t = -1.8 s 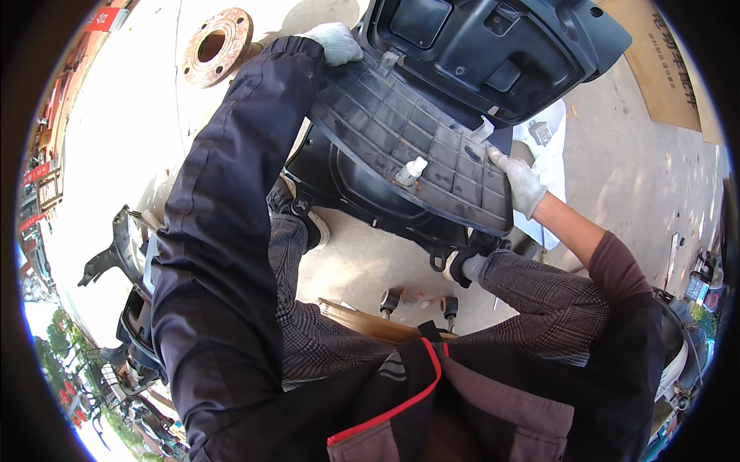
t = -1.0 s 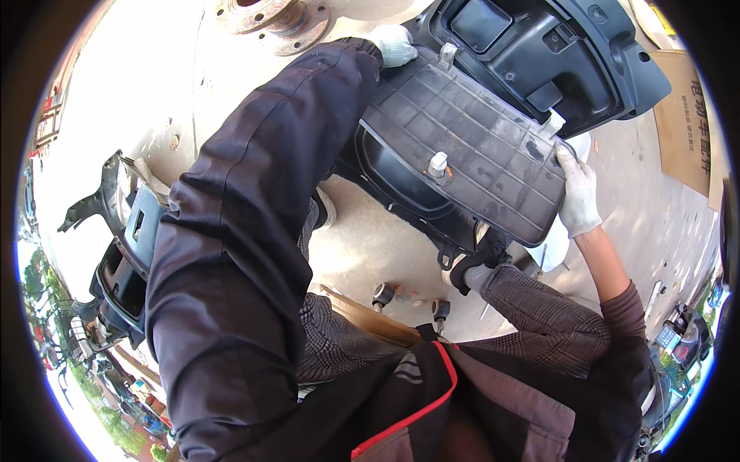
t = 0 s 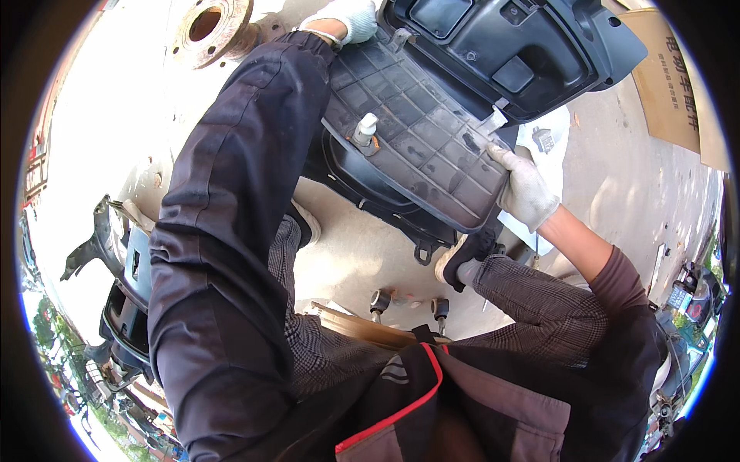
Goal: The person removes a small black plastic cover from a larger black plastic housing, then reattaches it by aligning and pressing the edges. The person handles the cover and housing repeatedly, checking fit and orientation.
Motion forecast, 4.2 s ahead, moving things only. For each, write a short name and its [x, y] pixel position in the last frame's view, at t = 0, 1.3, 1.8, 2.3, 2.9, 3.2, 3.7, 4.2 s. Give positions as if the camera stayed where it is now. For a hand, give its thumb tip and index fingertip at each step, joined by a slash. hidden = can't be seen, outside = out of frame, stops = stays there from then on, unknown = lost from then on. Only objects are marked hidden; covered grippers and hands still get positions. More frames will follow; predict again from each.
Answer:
ribbed black plastic cover: [410, 129] [427, 131] [428, 128] [421, 126] [417, 123] [420, 117] [430, 127] [454, 135]
left hand: [366, 21]/[360, 20] [484, 92]/[487, 87] [485, 94]/[488, 87] [482, 106]/[484, 86] [478, 106]/[488, 85] [478, 98]/[486, 83] [477, 95]/[487, 87] [503, 113]/[492, 95]
right hand: [494, 144]/[472, 139] [504, 131]/[494, 128] [501, 121]/[493, 124] [486, 116]/[479, 120] [478, 113]/[472, 115] [483, 109]/[484, 110] [492, 111]/[499, 122] [496, 113]/[496, 122]

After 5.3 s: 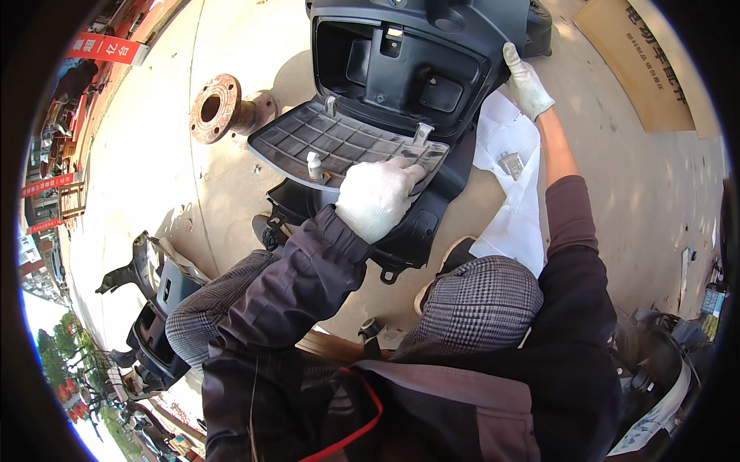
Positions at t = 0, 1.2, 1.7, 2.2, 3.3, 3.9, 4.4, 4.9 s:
ribbed black plastic cover: [341, 144] [242, 227] [248, 215] [247, 214] [281, 194] [239, 205] [281, 225] [254, 221]
large black plastic housing: [399, 115] [390, 300] [401, 287] [383, 306] [367, 305] [369, 306] [381, 303] [373, 306]
left hand: [412, 190]/[413, 172] [327, 248]/[319, 243] [351, 244]/[347, 240] [344, 247]/[345, 235] [207, 177]/[247, 182] [180, 137]/[184, 132] [256, 203]/[227, 175] [287, 271]/[291, 249]
right hand: [502, 58]/[499, 57] [441, 76]/[432, 8] [491, 61]/[430, 64] [509, 113]/[423, 100] [442, 114]/[410, 106] [450, 120]/[413, 116] [463, 117]/[419, 101] [457, 132]/[433, 107]

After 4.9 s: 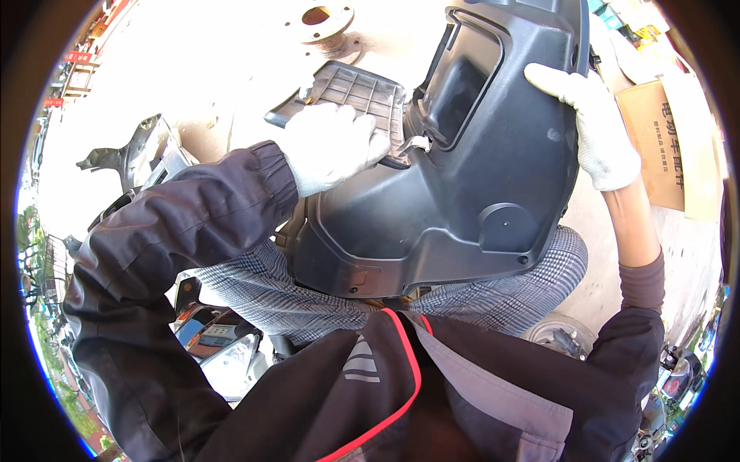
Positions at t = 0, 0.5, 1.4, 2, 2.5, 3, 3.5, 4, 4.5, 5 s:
ribbed black plastic cover: [350, 100] [349, 52] [348, 65] [403, 38] [331, 82] [335, 84] [394, 41] [346, 57] [330, 90] [335, 95]
left hand: [355, 151]/[368, 135] [398, 118]/[383, 110] [407, 141]/[391, 135] [436, 106]/[433, 103] [405, 126]/[397, 119] [411, 141]/[401, 138] [428, 128]/[426, 121] [418, 134]/[414, 126] [400, 137]/[390, 130] [418, 133]/[410, 130]
right hand: [544, 84]/[528, 76] [553, 95]/[531, 81] [542, 75]/[539, 60] [544, 66]/[543, 55] [538, 71]/[539, 66] [538, 70]/[543, 63] [536, 66]/[541, 61] [540, 68]/[540, 74] [549, 79]/[534, 53] [546, 67]/[533, 59]

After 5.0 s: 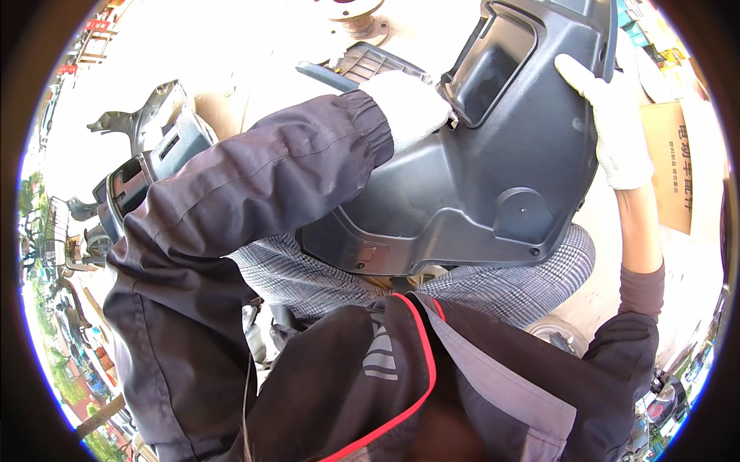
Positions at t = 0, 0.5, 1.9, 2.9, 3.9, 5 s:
ribbed black plastic cover: [364, 69] [372, 49] [391, 14] [451, 17] [436, 17] [459, 57]
large black plastic housing: [472, 152] [472, 152] [484, 147] [489, 146] [467, 149] [475, 160]
left hand: [443, 115]/[435, 112] [436, 123]/[439, 121] [418, 96]/[443, 91] [460, 98]/[471, 93] [455, 112]/[467, 102] [405, 59]/[417, 69]
right hand: [574, 66]/[561, 58] [569, 63]/[566, 67] [564, 74]/[564, 76] [565, 77]/[572, 87] outside outside

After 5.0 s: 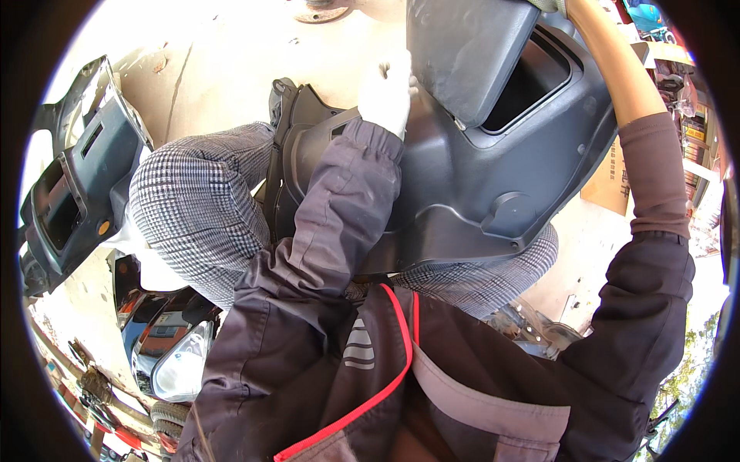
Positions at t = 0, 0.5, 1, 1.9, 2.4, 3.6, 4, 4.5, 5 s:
ribbed black plastic cover: [465, 55] [471, 64] [459, 51] outside [446, 49] [415, 34] [409, 35] [420, 40] [418, 50]
large black plastic housing: [468, 162] [474, 163] [462, 166] [394, 127] [460, 159] [436, 163] [431, 159] [445, 163] [449, 164]
long screwdriver: hidden hidden hidden hidden [613, 241] [470, 40] [438, 45] [444, 48] [433, 54]
left hand: [399, 44]/[407, 56] [406, 9]/[387, 5] outside outside outside outside outside outside outside
right hand: outside outside outside [450, 258]/[451, 261] [617, 271]/[614, 247] outside outside outside outside

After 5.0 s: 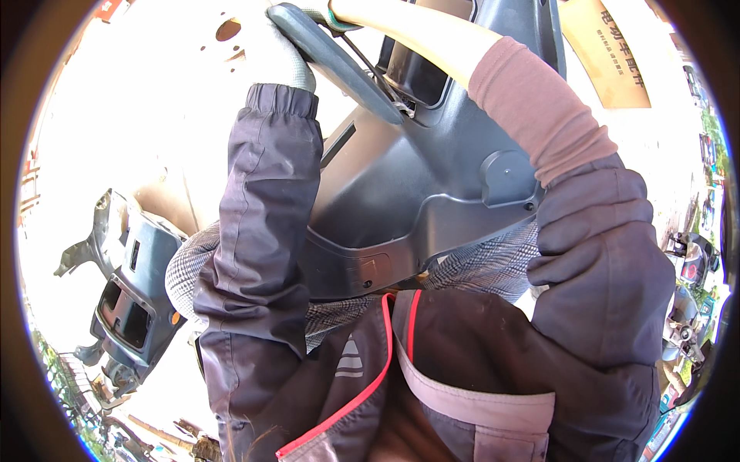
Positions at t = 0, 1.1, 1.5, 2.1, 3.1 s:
ribbed black plastic cover: [338, 64] [378, 92] [387, 87] [388, 82] [308, 72]
large black plastic housing: [428, 150] [432, 152] [439, 142] [450, 129] [429, 130]
long screwdriver: [358, 55] hidden hidden [377, 17] [579, 89]
left hand: [248, 12]/[276, 12] [310, 20]/outside [326, 8]/outside [343, 6]/outside [235, 27]/[247, 37]
right hand: outside [268, 0]/outside outside outside [523, 14]/[518, 15]

